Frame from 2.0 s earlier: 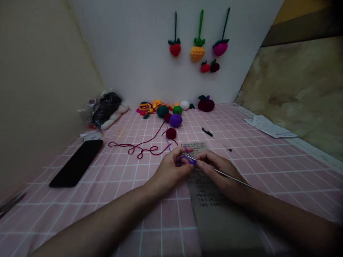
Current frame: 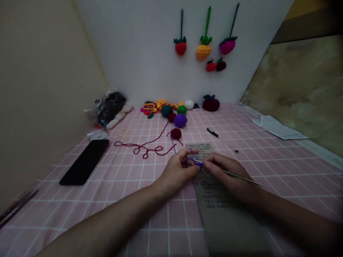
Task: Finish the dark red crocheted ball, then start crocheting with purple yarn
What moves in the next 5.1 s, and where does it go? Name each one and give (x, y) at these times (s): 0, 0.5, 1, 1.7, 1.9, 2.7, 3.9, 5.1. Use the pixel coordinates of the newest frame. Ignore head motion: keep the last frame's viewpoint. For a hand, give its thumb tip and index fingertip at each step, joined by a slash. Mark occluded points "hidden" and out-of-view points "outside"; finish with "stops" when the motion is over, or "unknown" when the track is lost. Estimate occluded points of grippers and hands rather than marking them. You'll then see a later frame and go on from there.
left hand: (205, 168)/(199, 153) (205, 168)/(198, 152) (205, 167)/(198, 152) (202, 164)/(198, 153) (202, 164)/(198, 154) (202, 162)/(198, 152) (200, 161)/(196, 150) (207, 168)/(196, 148)
right hand: (204, 163)/(206, 172) (206, 161)/(209, 172) (204, 161)/(202, 167) (202, 163)/(199, 166) (201, 164)/(200, 168) (202, 164)/(206, 171) (205, 159)/(209, 171) (204, 162)/(209, 174)

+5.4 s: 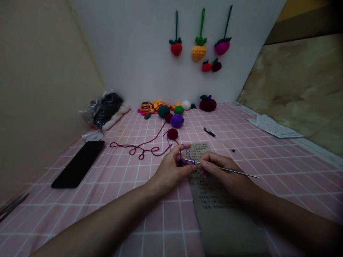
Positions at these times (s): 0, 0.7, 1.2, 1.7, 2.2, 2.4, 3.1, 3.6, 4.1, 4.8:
metal crochet hook: (220, 168) (221, 168) (222, 169) (222, 171) (221, 172) (221, 173) (221, 172) (224, 174) stops
left hand: (202, 167)/(192, 147) (201, 168)/(193, 149) (201, 169)/(194, 150) (199, 165)/(194, 149) (197, 164)/(193, 149) (199, 165)/(193, 150) (200, 166)/(194, 150) (197, 159)/(194, 152) (191, 155)/(193, 152) (190, 155)/(192, 151)

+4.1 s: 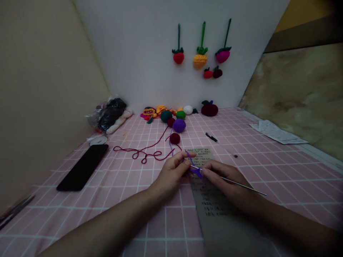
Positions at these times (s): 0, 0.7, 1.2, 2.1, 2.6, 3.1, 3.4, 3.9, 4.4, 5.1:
metal crochet hook: (227, 180) (228, 180) (234, 183) (235, 184) (233, 186) stops
left hand: (194, 160)/(195, 157) (192, 160)/(195, 155) (196, 163)/(199, 158) (203, 174)/(198, 157) (204, 174)/(198, 157) (203, 175)/(199, 157) stops

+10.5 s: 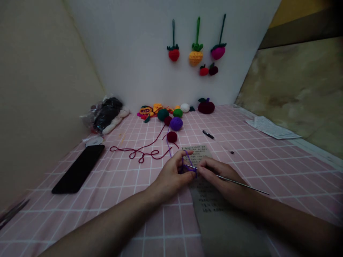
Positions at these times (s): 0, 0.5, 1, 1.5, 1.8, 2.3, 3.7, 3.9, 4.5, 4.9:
metal crochet hook: (226, 179) (227, 179) (227, 180) (227, 180) (228, 181) (229, 181) (220, 185) (218, 192) stops
purple crochet piece: (191, 169) (192, 170) (192, 169) (192, 168) (192, 169) (196, 175) (191, 175) (192, 179) stops
dark red crocheted ball: (171, 137) (171, 137) (171, 137) (171, 137) (171, 137) (171, 137) (171, 137) (171, 137) (172, 137) (180, 131)
left hand: (199, 175)/(194, 154) (199, 175)/(195, 154) (199, 175)/(195, 154) (200, 172)/(195, 155) (200, 168)/(196, 156) (197, 169)/(199, 158) (196, 172)/(201, 161) (198, 176)/(204, 167) stops
right hand: (199, 167)/(203, 178) (199, 168)/(203, 178) (198, 168)/(203, 178) (198, 167)/(203, 178) (198, 168)/(204, 179) (198, 170)/(204, 181) (221, 134)/(218, 136) (213, 130)/(212, 131) (171, 143)/(167, 134) (179, 136)/(175, 130)

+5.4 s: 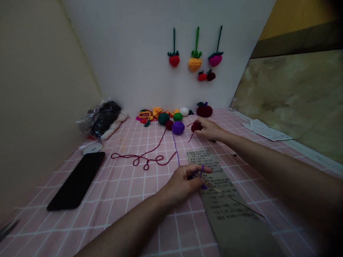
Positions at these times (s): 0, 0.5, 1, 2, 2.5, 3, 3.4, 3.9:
metal crochet hook: (229, 197) (229, 197) (230, 197) (229, 175) (241, 193) (220, 209) (218, 207) (218, 206)
purple crochet piece: (204, 186) (204, 185) (203, 185) (196, 174) (199, 178) (208, 199) stops
loose dark red yarn strand: (146, 159) (146, 159) (146, 159) (146, 159) (146, 159) (146, 159) (147, 155) (159, 115)
left hand: (209, 181)/(213, 172) (209, 182)/(213, 173) (211, 181)/(213, 171) (199, 168)/(200, 157) (206, 175)/(209, 163) (216, 193)/(225, 191) stops
right hand: (195, 131)/(193, 125) (191, 135)/(189, 126) (202, 141)/(198, 133) (203, 167)/(210, 179) (204, 157)/(202, 154) (161, 163)/(154, 151) (158, 148)/(156, 148) (161, 106)/(161, 106)

